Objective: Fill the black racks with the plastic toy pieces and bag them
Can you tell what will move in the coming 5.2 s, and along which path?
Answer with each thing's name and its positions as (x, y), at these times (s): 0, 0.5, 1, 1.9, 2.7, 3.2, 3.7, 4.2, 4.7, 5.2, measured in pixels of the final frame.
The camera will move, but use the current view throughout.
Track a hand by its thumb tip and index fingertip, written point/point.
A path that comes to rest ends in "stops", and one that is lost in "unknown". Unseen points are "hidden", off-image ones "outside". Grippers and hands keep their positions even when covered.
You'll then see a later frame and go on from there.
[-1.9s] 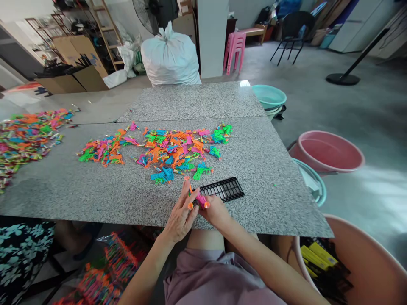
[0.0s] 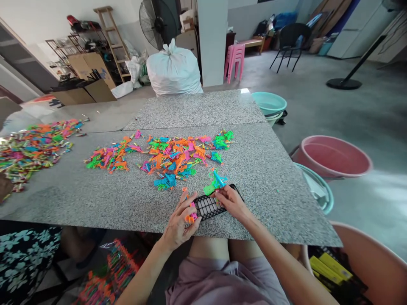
green and blue toy gun: (216, 184) (236, 234) (240, 255) (236, 242) (236, 250) (234, 248) (248, 252) (256, 249) (260, 249) (268, 244)
left hand: (196, 217)/(197, 215) (230, 236)/(235, 231) (224, 260)/(232, 264) (225, 251)/(231, 249) (233, 247)/(232, 247) (230, 243)/(229, 245) (233, 240)/(229, 240) (236, 238)/(229, 234) (234, 237)/(223, 224) (234, 241)/(238, 231)
right hand: (214, 194)/(216, 195) (236, 235)/(238, 219) (228, 256)/(235, 264) (237, 244)/(235, 254) (237, 241)/(241, 263) (233, 254)/(229, 253) (242, 246)/(232, 237) (247, 252)/(233, 240) (246, 250)/(235, 244) (246, 247)/(234, 233)

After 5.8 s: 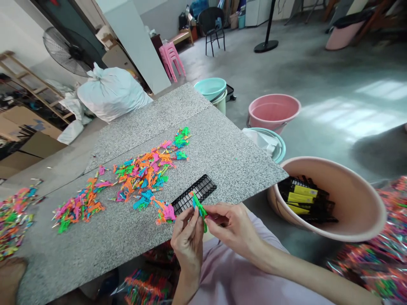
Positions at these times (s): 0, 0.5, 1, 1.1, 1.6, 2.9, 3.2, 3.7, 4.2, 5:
green and blue toy gun: (199, 209) (199, 209) (198, 210) (199, 209) (194, 207) (164, 195) (164, 197) (160, 207) stops
blue and green toy gun: (181, 156) (181, 156) (181, 156) (181, 156) (181, 156) (181, 156) (181, 156) (181, 156) (182, 163) (188, 176)
left hand: (201, 220)/(201, 211) (201, 219)/(201, 211) (198, 215)/(193, 207) (200, 215)/(195, 208) (202, 205)/(196, 203) (172, 219)/(166, 206) (173, 219)/(169, 209) (173, 218)/(170, 209) (173, 219)/(173, 213) (174, 221)/(172, 213)
right hand: (208, 222)/(195, 216) (208, 221)/(196, 215) (209, 224)/(198, 221) (209, 224)/(199, 223) (208, 214)/(204, 205) (174, 204)/(172, 199) (176, 205)/(171, 200) (172, 207)/(168, 203) (187, 172)/(186, 171) (190, 189)/(190, 187)

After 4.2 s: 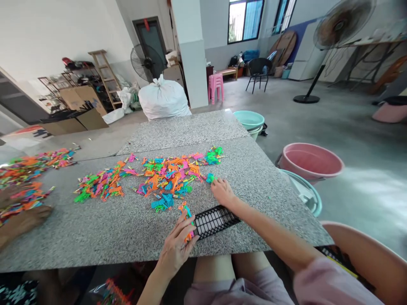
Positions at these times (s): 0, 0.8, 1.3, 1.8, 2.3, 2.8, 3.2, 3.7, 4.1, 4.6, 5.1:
blue and green toy gun: (210, 178) (218, 194) (200, 223) (191, 222) (191, 222) (191, 222) (191, 222) hidden hidden hidden hidden
orange toy gun: hidden (194, 170) (194, 170) (194, 170) (197, 169) (203, 164) (214, 195) (193, 214) (192, 214) (192, 214) hidden
pink and green toy gun: hidden hidden hidden hidden (199, 180) (199, 180) (199, 180) (199, 180) (198, 180) (208, 218) (195, 223)
left hand: (194, 234)/(197, 228) (195, 236)/(197, 227) (196, 242)/(196, 225) (197, 236)/(197, 226) (196, 238)/(197, 228) (196, 238)/(197, 229) (195, 237)/(196, 228) (195, 235)/(197, 227) (195, 235)/(197, 226) (196, 236)/(197, 226) (197, 235)/(196, 218)
right hand: (213, 188)/(211, 187) (213, 208)/(214, 206) (200, 233)/(201, 230) (203, 211)/(199, 206) (203, 177)/(198, 175) (211, 172)/(208, 173) (210, 206)/(211, 202) (192, 213)/(190, 209) (204, 182)/(197, 178) (202, 230)/(203, 206) (203, 235)/(196, 206)

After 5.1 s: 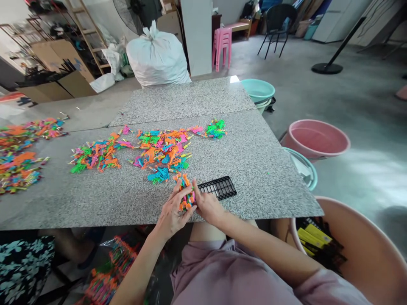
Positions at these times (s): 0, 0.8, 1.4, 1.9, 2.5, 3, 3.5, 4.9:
green toy gun with blue grip: (212, 133) (217, 140) (221, 152) (195, 186) (194, 184) (194, 184) (194, 184) hidden
blue and green toy gun: (218, 135) (218, 135) (218, 135) (218, 135) (211, 139) (212, 149) (203, 195) (197, 205)
right hand: (199, 207)/(194, 181) (226, 145)/(219, 145) (219, 168)/(220, 169) (192, 186)/(188, 182) (212, 147)/(210, 145) (219, 158)/(219, 157) (201, 203)/(202, 199) unknown

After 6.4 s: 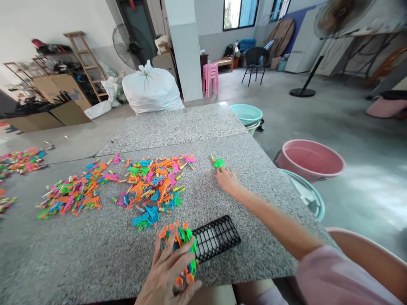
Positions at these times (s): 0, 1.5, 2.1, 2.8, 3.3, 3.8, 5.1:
green toy gun: (219, 164) (196, 251) (188, 245) (188, 245) (188, 245) hidden hidden
pink and orange toy gun: (189, 158) (189, 158) (187, 160) (213, 224) (190, 231) (192, 241) hidden
pink and green toy gun: hidden hidden hidden (181, 172) (181, 172) hidden (196, 251)
left hand: (193, 273)/(193, 259) (193, 264)/(197, 249) (200, 269)/(195, 254) (194, 270)/(194, 259) (195, 269)/(198, 265) (193, 268)/(195, 264) (195, 269)/(201, 252)
right hand: (217, 177)/(216, 173) (201, 260)/(196, 254) (188, 169)/(191, 163) (203, 229)/(201, 223) (191, 229)/(186, 226) unknown

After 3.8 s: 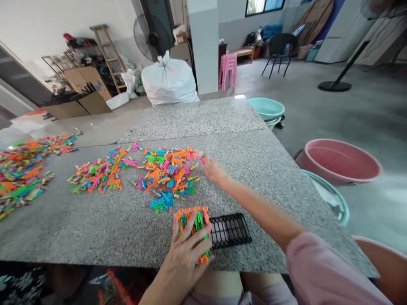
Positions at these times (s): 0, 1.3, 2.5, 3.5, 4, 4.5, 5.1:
pink toy gun with green trim: hidden (188, 167) (215, 224) (210, 227) hidden hidden hidden
orange and blue toy gun: hidden hidden hidden (216, 180) (246, 229) (232, 233) (215, 239)
left hand: (208, 251)/(210, 248) (209, 252)/(216, 238) (209, 255)/(214, 240) (211, 256)/(223, 239) (213, 256)/(215, 247) (219, 262)/(224, 237) (216, 252)/(219, 235)

